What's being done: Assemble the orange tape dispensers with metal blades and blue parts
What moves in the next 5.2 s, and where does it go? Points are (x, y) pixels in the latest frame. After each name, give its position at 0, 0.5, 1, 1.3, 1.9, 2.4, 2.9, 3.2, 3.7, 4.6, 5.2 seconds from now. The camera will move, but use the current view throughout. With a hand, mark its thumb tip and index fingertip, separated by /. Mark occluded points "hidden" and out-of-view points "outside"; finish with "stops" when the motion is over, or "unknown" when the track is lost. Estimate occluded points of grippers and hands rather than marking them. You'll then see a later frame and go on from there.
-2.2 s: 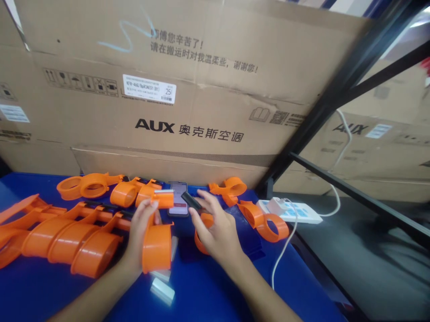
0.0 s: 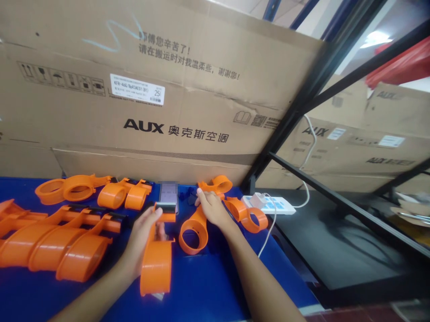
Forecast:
orange tape dispenser: (157, 259) (156, 257) (156, 256) (157, 257) (158, 257) (157, 254) (156, 253) (155, 254) (165, 264) (169, 263) (169, 264)
small blue clip: hidden hidden hidden hidden hidden hidden (187, 195) (181, 201) (179, 209) (173, 212) (173, 212)
left hand: (163, 208)/(159, 216) (162, 207)/(157, 215) (163, 207)/(158, 214) (163, 207)/(158, 215) (163, 208)/(159, 216) (163, 207)/(158, 214) (158, 205)/(156, 209) (160, 205)/(158, 212) (171, 216)/(169, 215) (171, 215)/(169, 212) (170, 215)/(169, 210)

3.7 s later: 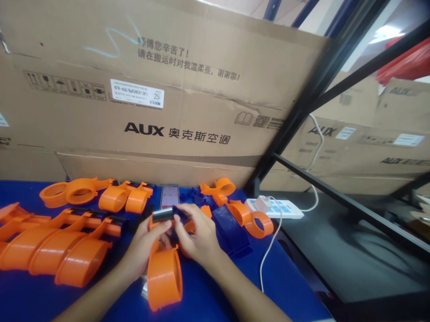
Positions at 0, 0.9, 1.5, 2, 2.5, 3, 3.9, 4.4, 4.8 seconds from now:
orange tape dispenser: (164, 270) (168, 269) (168, 271) (166, 270) (159, 279) (163, 271) (162, 266) stops
small blue clip: (179, 213) (172, 216) (172, 216) (171, 216) (175, 226) (169, 222) (159, 216) stops
blue plastic plate: (227, 224) (227, 224) (227, 224) (227, 224) (227, 224) (227, 224) (225, 219) (225, 217) (224, 212)
left hand: (171, 220)/(169, 219) (171, 220)/(168, 216) (170, 219)/(169, 213) (169, 220)/(167, 210) (175, 226)/(164, 201) (176, 223)/(177, 209) (167, 217)/(171, 213) (166, 213)/(171, 209) (165, 212)/(171, 214)
right hand: (179, 218)/(175, 208) (177, 219)/(177, 222) (176, 222)/(175, 224) (178, 222)/(177, 221) (180, 215)/(170, 205) (172, 217)/(180, 208) (213, 196)/(211, 195) (225, 202)/(230, 201) (232, 195)/(233, 196)

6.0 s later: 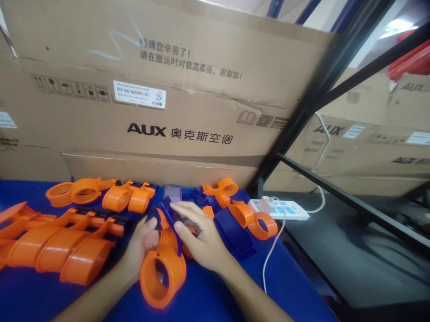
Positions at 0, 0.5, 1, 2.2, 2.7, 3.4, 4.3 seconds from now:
orange tape dispenser: (163, 267) (170, 239) (172, 239) (172, 236) (172, 233) (161, 210) (184, 228)
blue plastic plate: (171, 217) (177, 211) (175, 212) (174, 213) (173, 212) (169, 219) (177, 205)
left hand: (159, 216)/(172, 204) (154, 208)/(153, 200) (155, 209)/(153, 200) (156, 213)/(148, 201) (154, 212)/(146, 198) (158, 210)/(146, 199) (168, 231)/(167, 205)
right hand: (176, 223)/(170, 202) (181, 220)/(174, 205) (180, 220)/(172, 206) (181, 222)/(173, 209) (179, 221)/(174, 205) (176, 232)/(176, 205) (200, 206)/(188, 195)

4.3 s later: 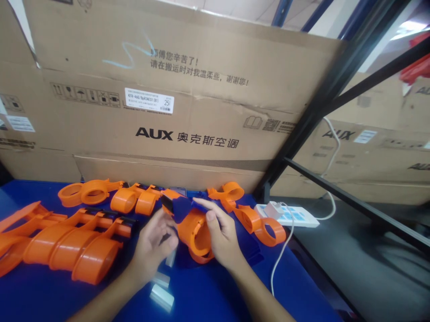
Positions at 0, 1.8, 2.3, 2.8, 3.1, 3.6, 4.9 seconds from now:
orange tape dispenser: (191, 231) (143, 266) (117, 273) (111, 276) (105, 268) (88, 273) (88, 264)
black blade holder: (167, 204) (148, 218) hidden hidden hidden hidden hidden
orange tape dispenser: hidden hidden (12, 239) (1, 242) outside (88, 222) hidden
orange tape dispenser: (97, 258) (97, 258) (97, 258) (97, 258) (97, 258) (97, 258) (49, 270)
right hand: (207, 210)/(195, 198) (163, 242)/(160, 242) (138, 250)/(140, 250) (134, 253)/(136, 253) (127, 247)/(129, 249) (102, 256)/(113, 250) (94, 250)/(102, 240)

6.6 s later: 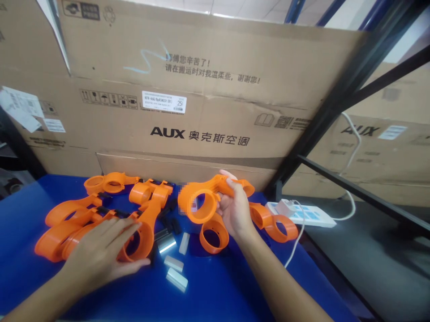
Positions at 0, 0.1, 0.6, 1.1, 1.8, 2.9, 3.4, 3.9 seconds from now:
orange tape dispenser: (205, 199) (203, 199) (206, 199) (207, 203) (188, 241) (167, 236) stops
orange tape dispenser: (214, 234) (214, 234) (214, 234) (214, 234) (214, 234) (211, 219) (212, 211) (212, 211)
orange tape dispenser: (79, 241) (79, 241) (76, 235) (80, 235) (102, 240) stops
orange tape dispenser: (55, 241) (55, 241) (50, 234) (54, 233) (81, 234) stops
left hand: (138, 252)/(140, 225) (136, 251)/(140, 226) (127, 250)/(141, 233) (132, 257)/(148, 231) (198, 209)/(200, 212) (169, 202)/(170, 221) (165, 201)/(169, 221) (164, 200)/(168, 221)
right hand: (227, 177)/(222, 172) (226, 178)/(221, 172) (228, 179)/(222, 174) (231, 182)/(225, 174) (211, 193)/(203, 188) (206, 224)/(200, 215) (186, 243)/(188, 246) (182, 241)/(185, 245)

